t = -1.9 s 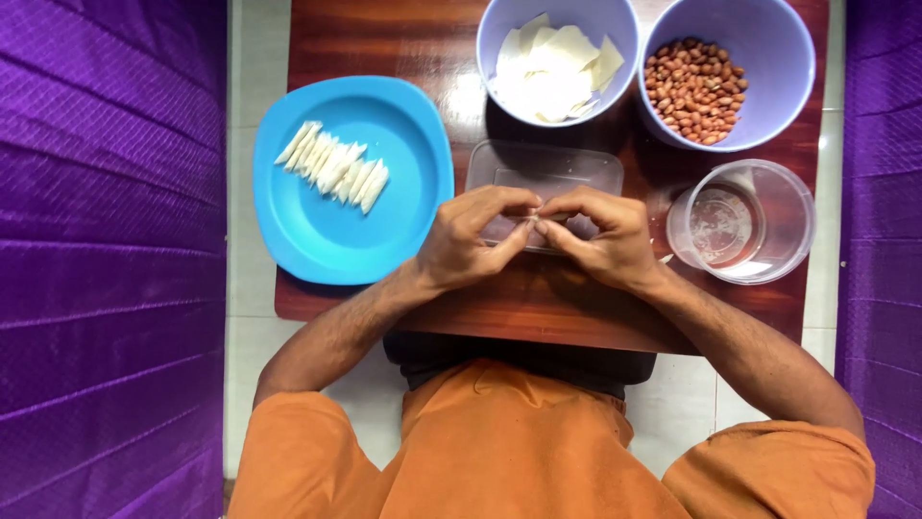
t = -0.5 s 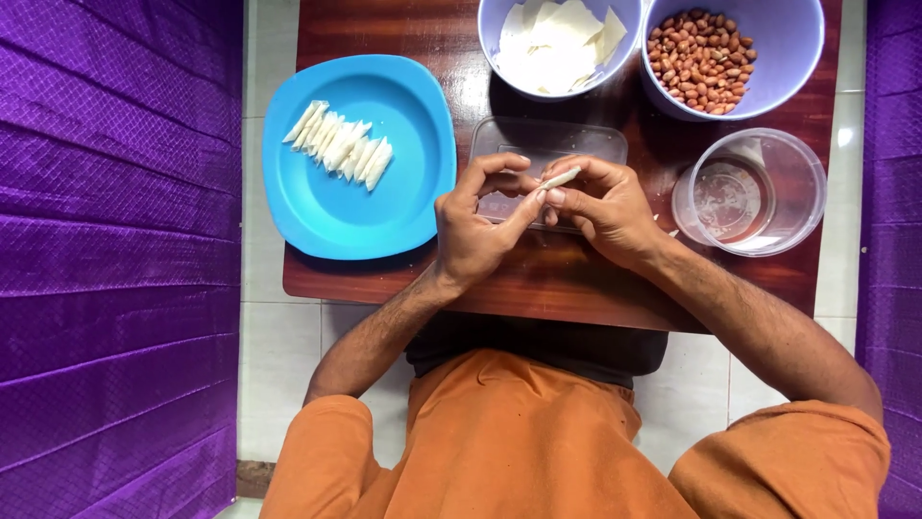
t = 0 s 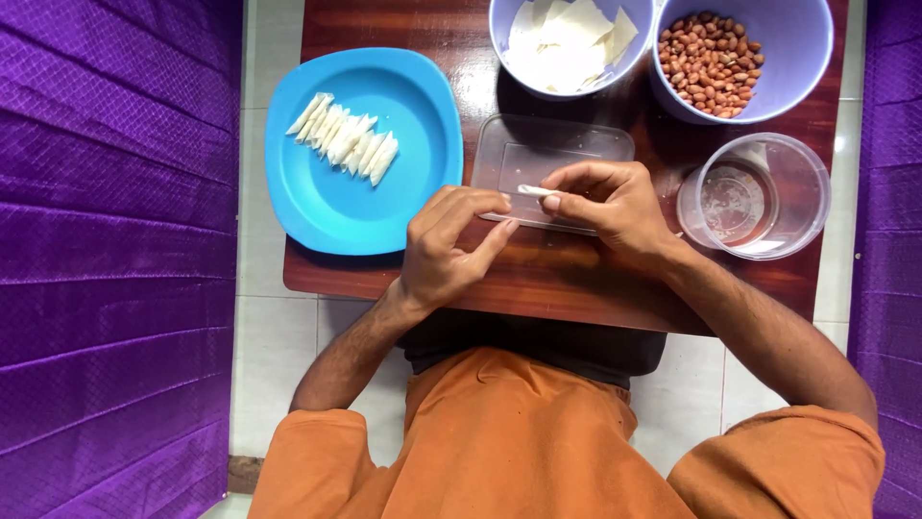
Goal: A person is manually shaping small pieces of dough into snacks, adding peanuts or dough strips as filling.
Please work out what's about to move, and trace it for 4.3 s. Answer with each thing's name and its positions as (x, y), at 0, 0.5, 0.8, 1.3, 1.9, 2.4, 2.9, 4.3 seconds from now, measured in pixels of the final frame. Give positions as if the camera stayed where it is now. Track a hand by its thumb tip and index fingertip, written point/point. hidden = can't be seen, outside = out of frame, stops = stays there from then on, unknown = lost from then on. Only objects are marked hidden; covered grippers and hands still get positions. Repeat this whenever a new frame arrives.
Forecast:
rolled white dough stick: (540, 192) (421, 208) (393, 187) (372, 172) (374, 168) (375, 168) hidden (403, 140)
left hand: (515, 217)/(512, 208) (396, 210)/(384, 206) (378, 195)/(363, 189) (375, 183)/(369, 181) (376, 177)/(367, 183) (379, 177)/(369, 181) (445, 122)/(429, 120) (533, 2)/outside
right hand: (549, 202)/(552, 187) (447, 197)/(441, 197) (416, 176)/(409, 179) (396, 174)/(391, 164) (388, 169)/(397, 162) (397, 170)/(398, 161) (485, 114)/(493, 122) (576, 13)/outside

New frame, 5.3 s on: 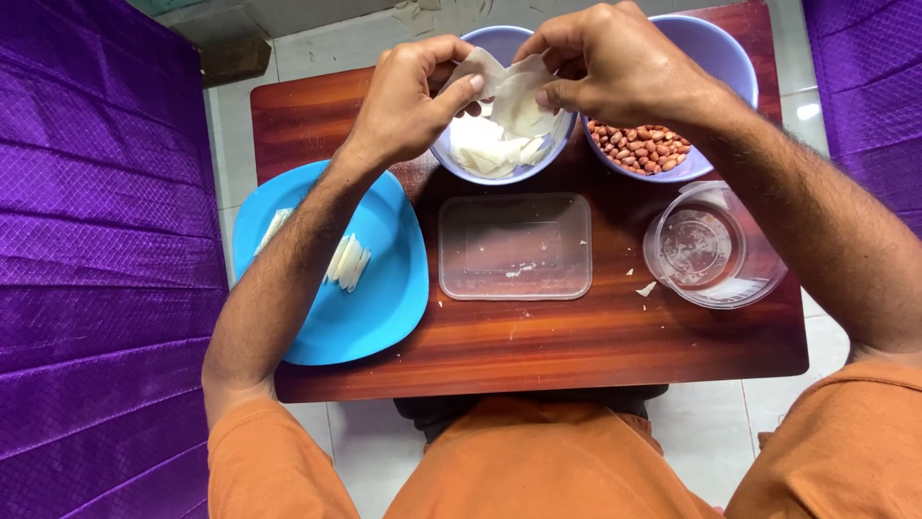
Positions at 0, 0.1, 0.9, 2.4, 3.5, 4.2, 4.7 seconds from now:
thin white dough sheet: (513, 87) (513, 85) (507, 70) (535, 169) (535, 200) (550, 149) (552, 150)
left hand: (480, 86)/(486, 73) (478, 89)/(483, 69) (488, 89)/(488, 73) (528, 193)/(514, 160) (532, 207)/(539, 194) (544, 200)/(542, 171) (548, 202)/(549, 179)
right hand: (549, 102)/(524, 67) (552, 103)/(523, 62) (536, 72)/(530, 67) (549, 197)/(551, 169) (554, 189)/(547, 181) (560, 184)/(551, 178) (572, 161)/(581, 120)

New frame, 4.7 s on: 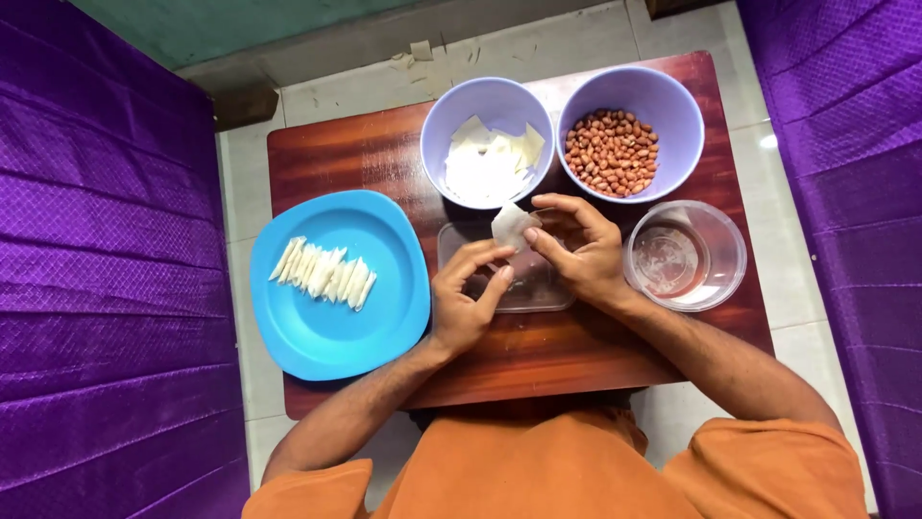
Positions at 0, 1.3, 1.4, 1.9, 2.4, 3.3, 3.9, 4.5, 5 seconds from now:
thin white dough sheet: (513, 226) (500, 240) (500, 243) (499, 243) (506, 236) (505, 248) (511, 240) (509, 244) (509, 247)
left hand: (511, 271)/(511, 253) (490, 245)/(477, 242) (487, 243)/(474, 240) (484, 249)/(488, 244) (502, 255)/(496, 241) (500, 251)/(494, 243) (506, 255)/(494, 245) (511, 264)/(499, 240) (508, 262)/(498, 239)
right hand: (530, 233)/(535, 200) (518, 238)/(513, 226) (522, 236)/(514, 227) (525, 247)/(514, 241) (528, 243)/(523, 240) (515, 252)/(515, 242) (516, 251)/(513, 243) (515, 259)/(516, 248) (526, 246)/(519, 237)

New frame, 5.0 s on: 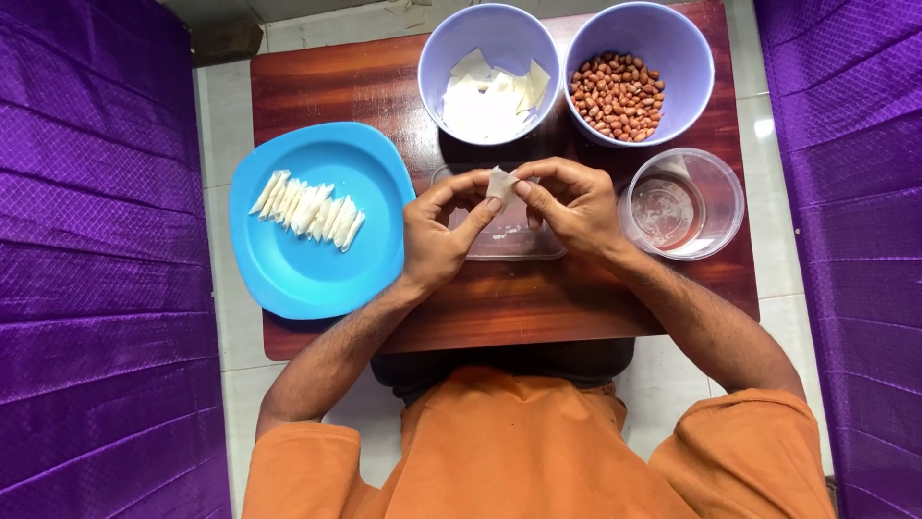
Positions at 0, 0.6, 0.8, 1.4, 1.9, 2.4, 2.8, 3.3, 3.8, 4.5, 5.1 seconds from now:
thin white dough sheet: (501, 186) (511, 174) (509, 171) (510, 172) (508, 173) (515, 188) (504, 194) (501, 196) (504, 216) (519, 190) (503, 203)
left hand: (500, 202)/(490, 175) (502, 202)/(503, 186) (504, 205)/(499, 179) (503, 200)/(494, 166) (506, 204)/(493, 165) (514, 215)/(505, 187) (505, 202)/(488, 164) (476, 183)/(460, 150) (498, 199)/(498, 197) (512, 214)/(505, 198) (492, 187)/(487, 180)
right hand: (520, 186)/(513, 176) (529, 197)/(535, 182) (527, 195)/(531, 179) (517, 207)/(508, 184) (517, 211)/(507, 180) (522, 187)/(527, 156) (507, 203)/(513, 170) (520, 187)/(529, 150) (510, 204)/(514, 159) (526, 175)/(543, 126) (517, 199)/(524, 155)

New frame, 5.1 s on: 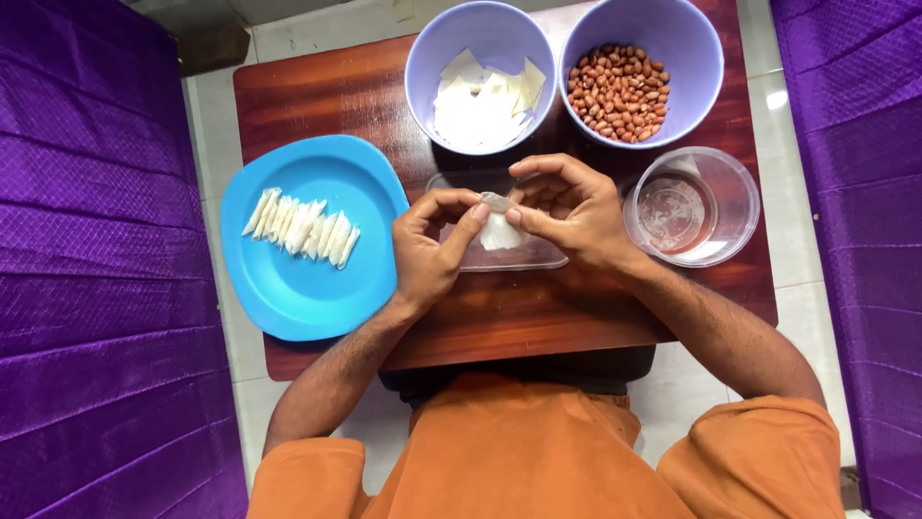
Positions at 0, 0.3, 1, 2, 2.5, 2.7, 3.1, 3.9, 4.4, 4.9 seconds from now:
thin white dough sheet: (498, 222) (492, 216) (502, 206) (490, 193) (501, 197) (503, 197) (499, 198) (503, 201) (506, 213) (510, 210)
left hand: (486, 207)/(480, 199) (474, 200)/(468, 192) (502, 221)/(486, 182) (478, 202)/(472, 189) (492, 213)/(493, 206) (501, 213)/(502, 216) (491, 214)/(495, 229) (501, 215)/(507, 226) (481, 199)/(496, 226) (498, 210)/(504, 214)
right hand: (513, 217)/(518, 170) (515, 214)/(519, 170) (522, 188)/(520, 176) (525, 211)/(508, 193) (517, 209)/(517, 203) (516, 209)/(509, 198) (521, 210)/(501, 205) (524, 215)/(507, 221) (522, 230)/(505, 230) (525, 217)/(512, 221)

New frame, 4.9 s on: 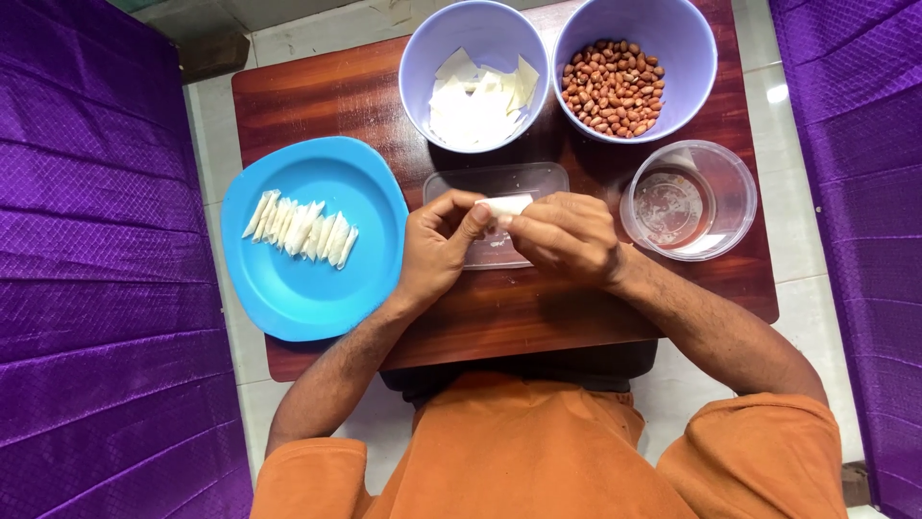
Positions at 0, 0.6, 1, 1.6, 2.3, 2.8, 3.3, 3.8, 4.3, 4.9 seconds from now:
left hand: (492, 208)/(498, 212) (492, 214)/(491, 195) (484, 210)/(486, 196) (477, 207)/(470, 194) (480, 202)/(479, 186) (478, 209)/(474, 196) (496, 221)/(471, 188) (501, 224)/(494, 192) (497, 215)/(489, 183) (487, 213)/(475, 193)
right hand: (519, 215)/(505, 218) (521, 214)/(511, 216) (514, 232)/(503, 233) (521, 204)/(521, 183) (508, 204)/(511, 206) (510, 200)/(510, 199) (504, 201)/(505, 198) (514, 181)/(506, 194) (505, 189)/(507, 166) (513, 179)/(498, 172)

